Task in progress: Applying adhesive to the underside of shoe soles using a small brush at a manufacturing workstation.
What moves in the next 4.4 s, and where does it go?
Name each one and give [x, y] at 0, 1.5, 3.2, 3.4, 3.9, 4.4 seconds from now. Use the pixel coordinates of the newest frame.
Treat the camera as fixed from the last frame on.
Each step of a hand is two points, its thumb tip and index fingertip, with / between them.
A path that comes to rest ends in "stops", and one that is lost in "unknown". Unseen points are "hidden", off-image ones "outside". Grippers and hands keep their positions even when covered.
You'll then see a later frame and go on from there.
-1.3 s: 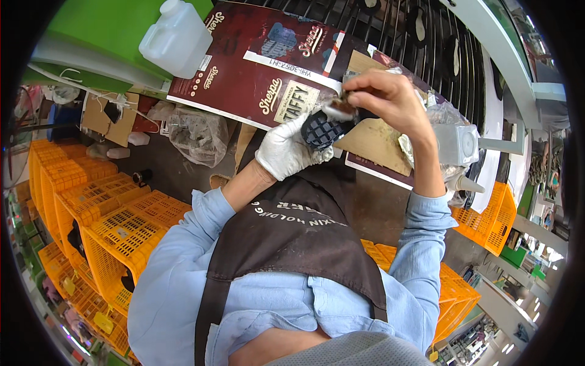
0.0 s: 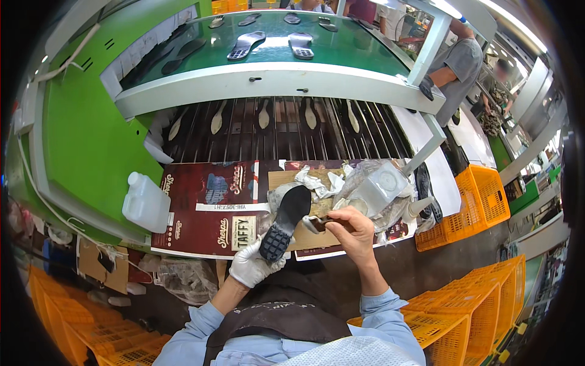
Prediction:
black shoe sole with grid heel: [285, 222] [364, 52] hidden hidden hidden hidden
small glue brush: [316, 223] [350, 244] [350, 231] [360, 213] [355, 208] [353, 210]
left hand: [255, 238]/[274, 232] [368, 94]/[368, 100] [301, 47]/[281, 43] [278, 47]/[258, 42] [266, 46]/[249, 46] [259, 46]/[245, 50]
right hand: [327, 224]/[329, 213] [359, 244]/[361, 237] [356, 235]/[360, 228] [367, 215]/[372, 208] [355, 211]/[358, 206] [358, 223]/[361, 215]

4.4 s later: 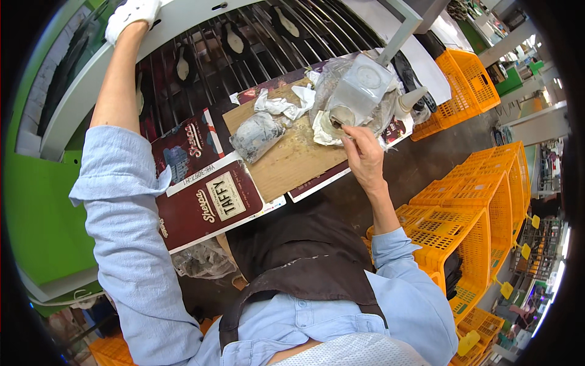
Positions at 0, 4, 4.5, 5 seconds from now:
right hand: [348, 137]/[349, 127] [424, 94]/[424, 89] [474, 201]/[472, 201] [414, 324]/[412, 324]

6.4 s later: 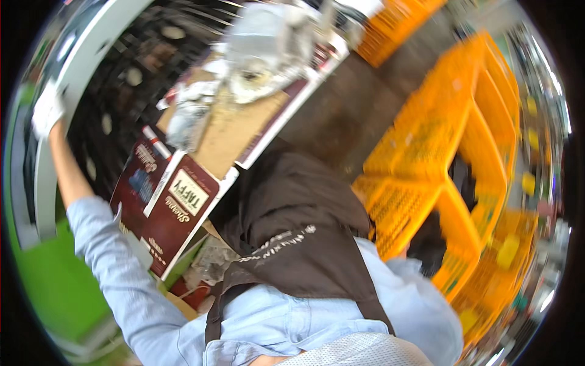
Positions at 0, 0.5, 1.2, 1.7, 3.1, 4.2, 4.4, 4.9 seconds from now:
stack of black shoe soles: hidden hidden [510, 124] outside [103, 194] [124, 201] [150, 201] [153, 211]
left hand: [55, 82]/[50, 89] [52, 85]/[52, 92] [51, 80]/[50, 84] [47, 90]/[49, 87] [126, 207]/[105, 203] [138, 203]/[127, 217] [162, 202]/[148, 214] [146, 205]/[148, 208]
right hand: [416, 223]/[418, 230] [473, 199]/[474, 209] [511, 125]/[511, 126] [330, 52]/[330, 10] [139, 211]/[97, 159] [145, 193]/[133, 175] [179, 195]/[172, 187] [215, 182]/[209, 181]

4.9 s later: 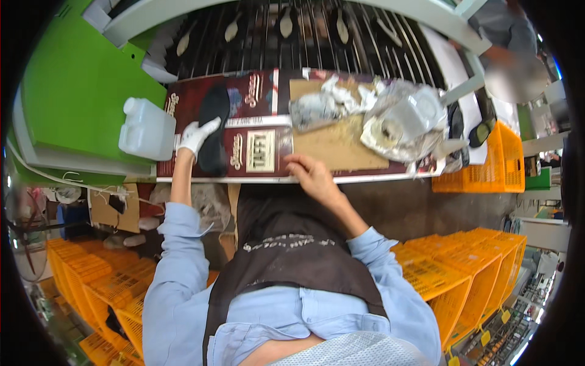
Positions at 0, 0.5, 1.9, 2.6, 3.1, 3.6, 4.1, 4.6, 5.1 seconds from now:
small glue brush: [388, 134] [388, 132] [393, 127] [314, 120] [325, 117] [342, 94] [355, 82] [339, 81] [310, 99]
black shoe sole with grid heel: hidden hidden [284, 105] [314, 124] [312, 127] [310, 126] [304, 128] [300, 130] [296, 132]
left hand: [216, 119]/[209, 121] [223, 146]/[200, 135] [288, 140]/[285, 132] [316, 167]/[321, 152] [316, 168]/[321, 156] [309, 167]/[316, 156] [300, 169]/[306, 155] [291, 169]/[297, 151] [287, 169]/[293, 150]
right hand: [291, 167]/[286, 161] [385, 139]/[391, 130] [398, 130]/[399, 124] [324, 124]/[323, 114] [341, 104]/[342, 99] [347, 91]/[348, 88] [353, 78]/[355, 74] [344, 73]/[347, 70] [317, 81]/[314, 77]

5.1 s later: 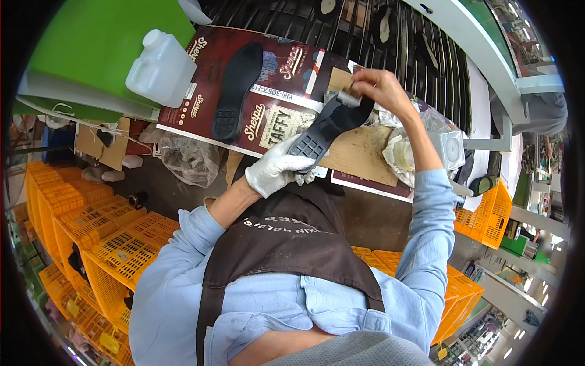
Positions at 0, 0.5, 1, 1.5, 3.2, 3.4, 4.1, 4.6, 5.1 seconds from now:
small glue brush: [349, 95] [334, 108] [328, 113] [326, 97] [338, 112] [325, 168] [322, 172] [345, 130] [324, 161]
black shoe sole with grid heel: [329, 126] [328, 131] [326, 131] [326, 128] [328, 124] [331, 124] [340, 122] [345, 124] [345, 122]
left hand: [310, 162]/[318, 142] [313, 159]/[322, 139] [314, 154]/[324, 132] [311, 152]/[323, 131] [302, 142]/[323, 130] [280, 118]/[321, 118] [293, 117]/[340, 130] [300, 119]/[345, 129] [302, 115]/[340, 127]
right hand: [363, 81]/[361, 75] [343, 92]/[339, 87] [333, 98]/[331, 92] [333, 90]/[330, 85] [351, 125]/[353, 112] [337, 176]/[337, 164] [336, 178]/[337, 168] [348, 145]/[351, 135] [332, 176]/[332, 167]

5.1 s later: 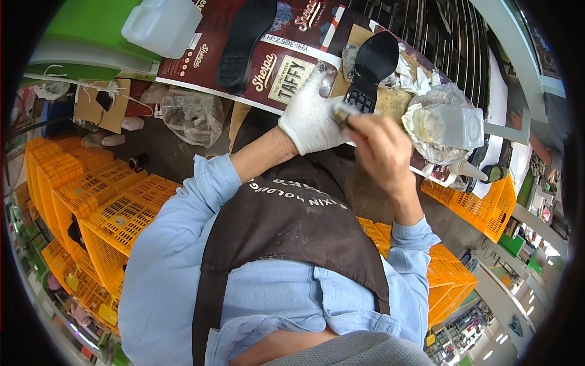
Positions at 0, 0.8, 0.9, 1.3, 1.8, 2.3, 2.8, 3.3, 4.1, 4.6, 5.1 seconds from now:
small glue brush: [343, 114] [361, 91] [364, 79] [378, 66] [414, 59] [379, 50] [371, 42] [355, 39] [432, 102] [420, 143] [429, 152]
black shoe sole with grid heel: [367, 76] [369, 78] [370, 77] [366, 77] [355, 81] [345, 78] [342, 80] [340, 80] [355, 83] hidden hidden
left hand: [319, 65]/[361, 81] [324, 74]/[367, 88] [325, 76]/[367, 91] [334, 90]/[363, 98] [312, 90]/[336, 92] [290, 88]/[319, 87] [286, 89]/[312, 87] [291, 87]/[317, 85] [299, 124]/[333, 96] unknown
right hand: [350, 133]/[353, 122] [377, 90]/[376, 80] [381, 75]/[379, 70] [394, 61]/[397, 55] [415, 55]/[418, 52] [395, 41]/[396, 33] [378, 38]/[377, 32] [361, 37]/[358, 28] [441, 106]/[442, 98] [430, 150]/[430, 144] [438, 156]/[441, 149]

